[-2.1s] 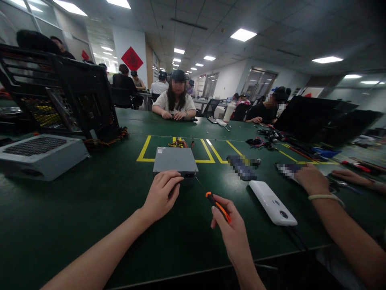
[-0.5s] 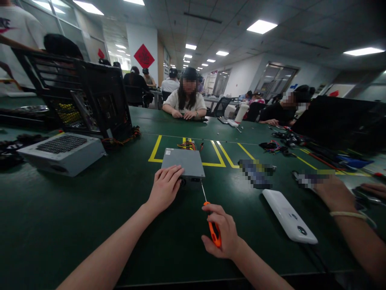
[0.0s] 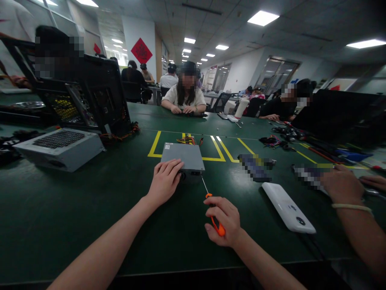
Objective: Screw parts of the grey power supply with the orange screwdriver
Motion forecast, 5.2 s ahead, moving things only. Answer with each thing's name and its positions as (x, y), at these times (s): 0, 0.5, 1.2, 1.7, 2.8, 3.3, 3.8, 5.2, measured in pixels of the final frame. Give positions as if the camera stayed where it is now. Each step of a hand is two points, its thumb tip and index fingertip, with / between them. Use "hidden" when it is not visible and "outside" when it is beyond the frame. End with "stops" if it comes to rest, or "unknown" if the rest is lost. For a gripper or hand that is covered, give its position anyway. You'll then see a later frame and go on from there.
left hand: (179, 174)/(185, 164) (183, 181)/(191, 173) (192, 186)/(199, 176) (193, 187)/(198, 176) (190, 188)/(197, 178) stops
right hand: (207, 225)/(208, 217) (207, 228)/(205, 215) (209, 226)/(207, 220) (210, 226)/(207, 217) (208, 225)/(208, 218) (211, 219)/(213, 213) (210, 222)/(212, 219) (213, 219)/(213, 214)

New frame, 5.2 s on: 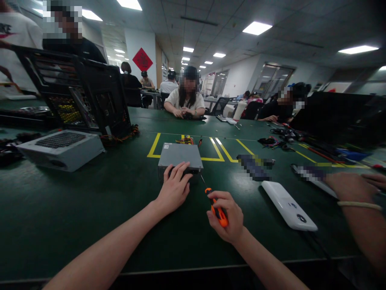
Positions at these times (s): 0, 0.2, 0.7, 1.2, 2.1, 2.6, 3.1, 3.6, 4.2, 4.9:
orange and black screwdriver: (215, 205) (214, 206) (216, 204) (215, 205) (218, 200) (220, 196) (215, 200) (215, 203) (218, 203) (217, 205)
left hand: (187, 183)/(194, 176) (188, 183)/(194, 177) (187, 182)/(193, 177) (189, 185)/(194, 177) (193, 189)/(196, 171) (192, 188)/(196, 172) (192, 189)/(195, 172) (193, 189)/(197, 175) stops
right hand: (210, 213)/(211, 207) (209, 212)/(208, 207) (210, 211)/(212, 205) (208, 211)/(209, 210) (218, 204)/(214, 200) (218, 198)/(219, 192) (212, 204)/(217, 193) (212, 207)/(215, 195) (218, 208)/(218, 196) (217, 209)/(219, 201)

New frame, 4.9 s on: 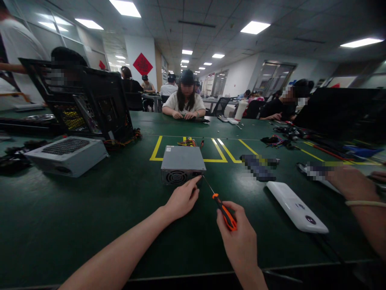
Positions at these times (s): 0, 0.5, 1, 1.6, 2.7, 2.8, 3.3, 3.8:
left hand: (198, 190)/(202, 176) (199, 191)/(203, 175) (201, 191)/(203, 175) (200, 187)/(202, 175) (204, 177)/(208, 178) stops
right hand: (221, 212)/(223, 204) (223, 210)/(225, 201) (218, 211)/(221, 201) (219, 213)/(216, 203) (220, 212)/(214, 206) (218, 213)/(213, 205) (217, 214)/(215, 202) (214, 212)/(217, 199)

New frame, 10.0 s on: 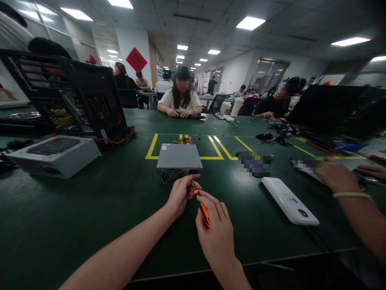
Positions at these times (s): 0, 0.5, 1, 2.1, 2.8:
orange and black screwdriver: (201, 205) (201, 205) (201, 207) (199, 206) (220, 194)
right hand: (205, 211)/(197, 197) (202, 210)/(197, 198) (200, 209)/(199, 196) (198, 209)/(195, 196) (217, 197)/(216, 182)

